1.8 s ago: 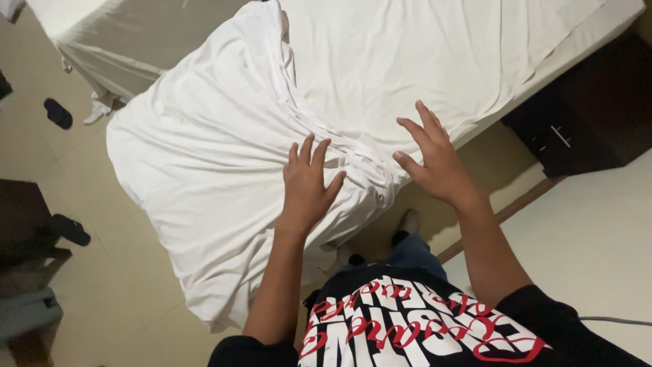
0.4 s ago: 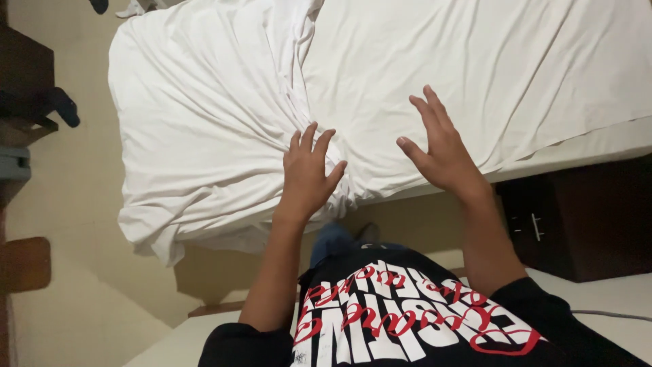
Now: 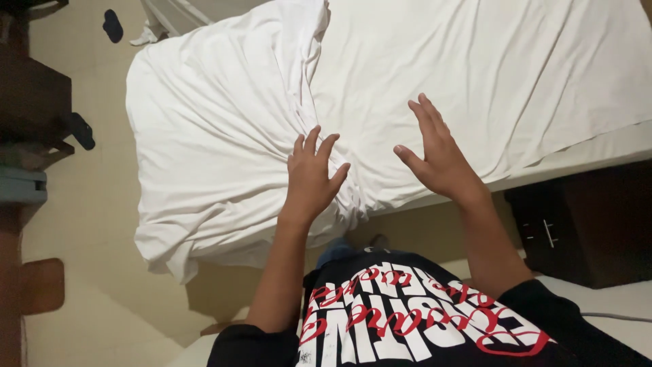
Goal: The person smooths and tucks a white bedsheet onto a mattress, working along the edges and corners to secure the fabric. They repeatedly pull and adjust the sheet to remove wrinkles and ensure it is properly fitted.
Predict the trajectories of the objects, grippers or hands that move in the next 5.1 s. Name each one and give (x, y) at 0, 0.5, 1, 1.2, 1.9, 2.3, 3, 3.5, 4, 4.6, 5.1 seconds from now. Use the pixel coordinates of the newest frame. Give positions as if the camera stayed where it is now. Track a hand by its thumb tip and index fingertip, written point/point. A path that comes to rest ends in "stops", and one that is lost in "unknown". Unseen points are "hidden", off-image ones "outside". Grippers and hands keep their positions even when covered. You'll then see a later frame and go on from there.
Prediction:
left hand: (346, 168)/(336, 136) (324, 162)/(309, 124) (313, 162)/(293, 126) (315, 157)/(290, 124) (352, 185)/(320, 164) (367, 193)/(334, 172) (365, 198)/(333, 179) (377, 197)/(343, 181) (371, 221)/(335, 210) (381, 236)/(352, 227) (358, 236)/(338, 228)
right hand: (397, 149)/(411, 103) (371, 140)/(397, 86) (380, 136)/(408, 81) (376, 132)/(393, 77) (390, 136)/(379, 87) (401, 145)/(386, 100) (395, 158)/(376, 120) (405, 154)/(378, 123) (403, 171)/(373, 144) (404, 188)/(375, 160) (377, 215)/(350, 184)

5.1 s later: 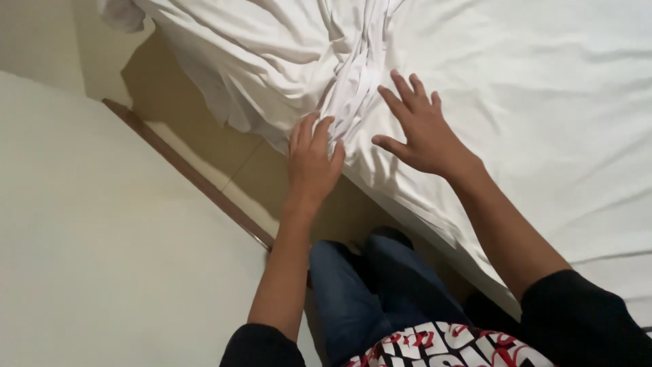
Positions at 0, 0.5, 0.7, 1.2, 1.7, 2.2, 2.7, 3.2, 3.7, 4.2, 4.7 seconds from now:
white bedsheet: (275, 46) (275, 46) (263, 49) (275, 67) (274, 78) (277, 90) (295, 95) (329, 75) (326, 74) (331, 73) (341, 71)
left hand: (339, 143)/(330, 118) (335, 123)/(321, 94) (337, 107)/(313, 74) (358, 121)/(359, 109) (348, 156)/(325, 125) (350, 160)/(348, 145) (403, 177)/(399, 165) (327, 110)/(329, 85) (328, 110)/(331, 103) (344, 127)/(349, 114) (308, 97)/(311, 87)
right hand: (374, 142)/(381, 89) (353, 101)/(340, 81) (360, 79)/(357, 70) (410, 78)/(409, 70) (381, 147)/(363, 118) (396, 106)/(383, 104) (409, 123)/(409, 107) (352, 101)/(353, 60) (366, 83)/(362, 76) (351, 101)/(362, 93) (355, 103)/(354, 95)

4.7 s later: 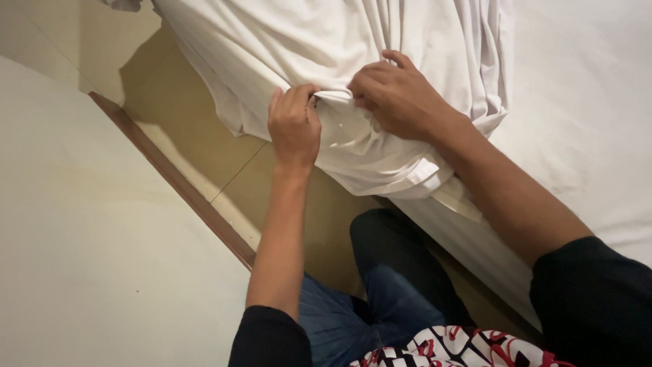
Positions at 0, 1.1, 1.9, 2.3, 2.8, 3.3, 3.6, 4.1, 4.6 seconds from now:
white bedsheet: (341, 66) (347, 59) (385, 88) (389, 90) (417, 92) (428, 108) (418, 108) (414, 100) (415, 100)
left hand: (313, 98)/(315, 88) (333, 120)/(332, 96) (297, 132)/(289, 107) (312, 124)/(293, 91) (309, 99)/(314, 86) (353, 107)/(355, 100) (350, 108)/(351, 98) (289, 107)/(270, 77) (259, 95)/(255, 82)
right hand: (358, 102)/(356, 94) (351, 109)/(360, 75) (307, 114)/(305, 65) (325, 97)/(328, 93) (361, 68)/(357, 62) (384, 68)/(388, 66) (381, 73)/(393, 70) (323, 100)/(317, 65) (321, 96)/(313, 87)

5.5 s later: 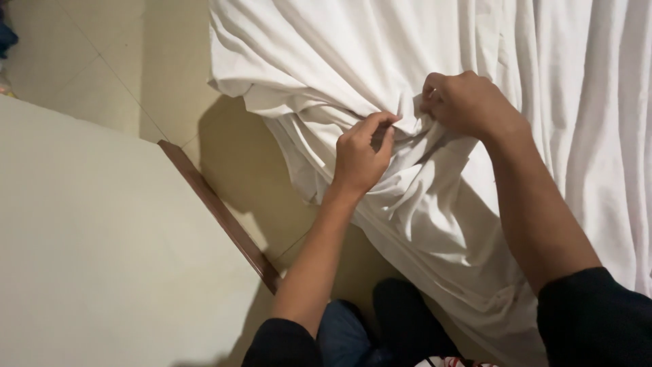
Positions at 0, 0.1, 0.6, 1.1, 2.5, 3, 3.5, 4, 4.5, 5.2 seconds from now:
white bedsheet: (448, 133) (444, 133) (448, 122) (450, 116) (436, 118) (415, 100) (384, 93) (372, 106) (360, 104) (354, 89)
left hand: (392, 128)/(393, 116) (376, 125)/(380, 113) (310, 97)/(304, 83) (376, 111)/(377, 103) (382, 103)/(384, 89) (404, 129)/(397, 111) (411, 161)/(410, 134) (405, 191)/(403, 169) (407, 222)/(404, 200) (409, 171)/(411, 159)
right hand: (426, 105)/(431, 96) (426, 96)/(426, 83) (363, 104)/(368, 100) (424, 119)/(424, 117) (402, 83)/(383, 67) (421, 91)/(415, 52) (445, 156)/(442, 126) (435, 239)/(429, 200) (452, 198)/(449, 193) (425, 193)/(428, 151)

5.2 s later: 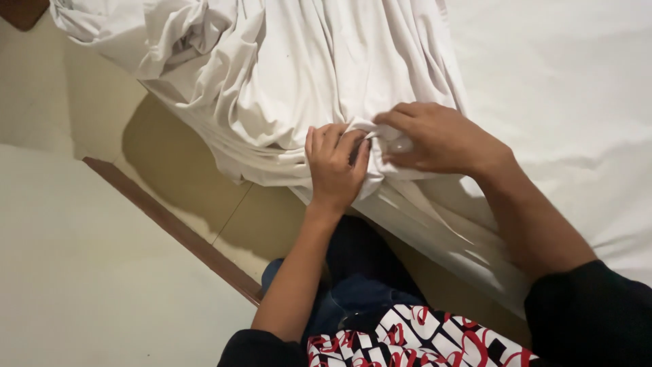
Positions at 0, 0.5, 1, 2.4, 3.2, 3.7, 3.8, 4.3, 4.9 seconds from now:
white bedsheet: (290, 82) (295, 82) (292, 86) (284, 68) (308, 87) (293, 89) (290, 89) (277, 89) (312, 96)
left hand: (367, 146)/(365, 134) (370, 177)/(349, 165) (368, 164)/(362, 153) (408, 125)/(406, 107) (371, 176)/(361, 154) (391, 136)/(386, 131) (406, 129)/(402, 125) (418, 131)/(414, 122) (361, 173)/(355, 158)
right hand: (387, 163)/(378, 122) (430, 100)/(434, 90) (390, 167)/(376, 119) (427, 79)/(424, 67) (406, 137)/(396, 128) (447, 109)/(448, 94) (463, 99)/(466, 84) (461, 93)/(454, 82) (381, 194)/(372, 169)

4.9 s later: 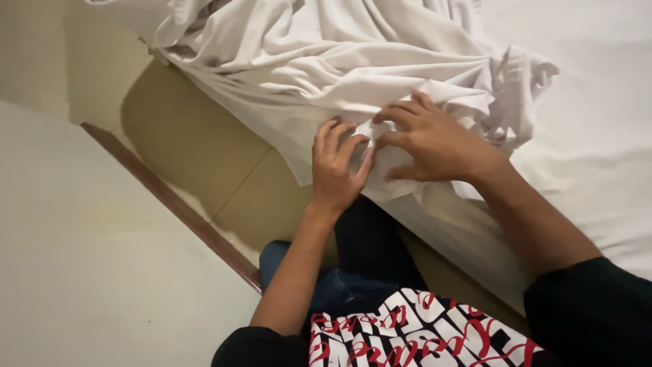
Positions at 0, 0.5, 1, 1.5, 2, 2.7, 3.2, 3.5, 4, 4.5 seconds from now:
white bedsheet: (326, 71) (323, 74) (312, 65) (298, 74) (295, 72) (327, 77) (311, 79) (295, 81) (309, 79) (312, 83)
left hand: (369, 155)/(365, 139) (366, 166)/(360, 133) (361, 116)/(367, 105) (438, 107)/(448, 93) (415, 122)/(415, 97) (378, 169)/(380, 146) (383, 136)/(380, 128) (428, 116)/(428, 107) (471, 90)/(471, 78) (408, 125)/(414, 106)
right hand: (389, 176)/(381, 150) (395, 135)/(400, 130) (443, 93)/(444, 80) (472, 95)/(466, 81) (468, 83)/(468, 70) (406, 166)/(401, 143) (442, 117)/(446, 115) (497, 82)/(508, 77) (531, 50)/(546, 49) (525, 61)/(536, 53)

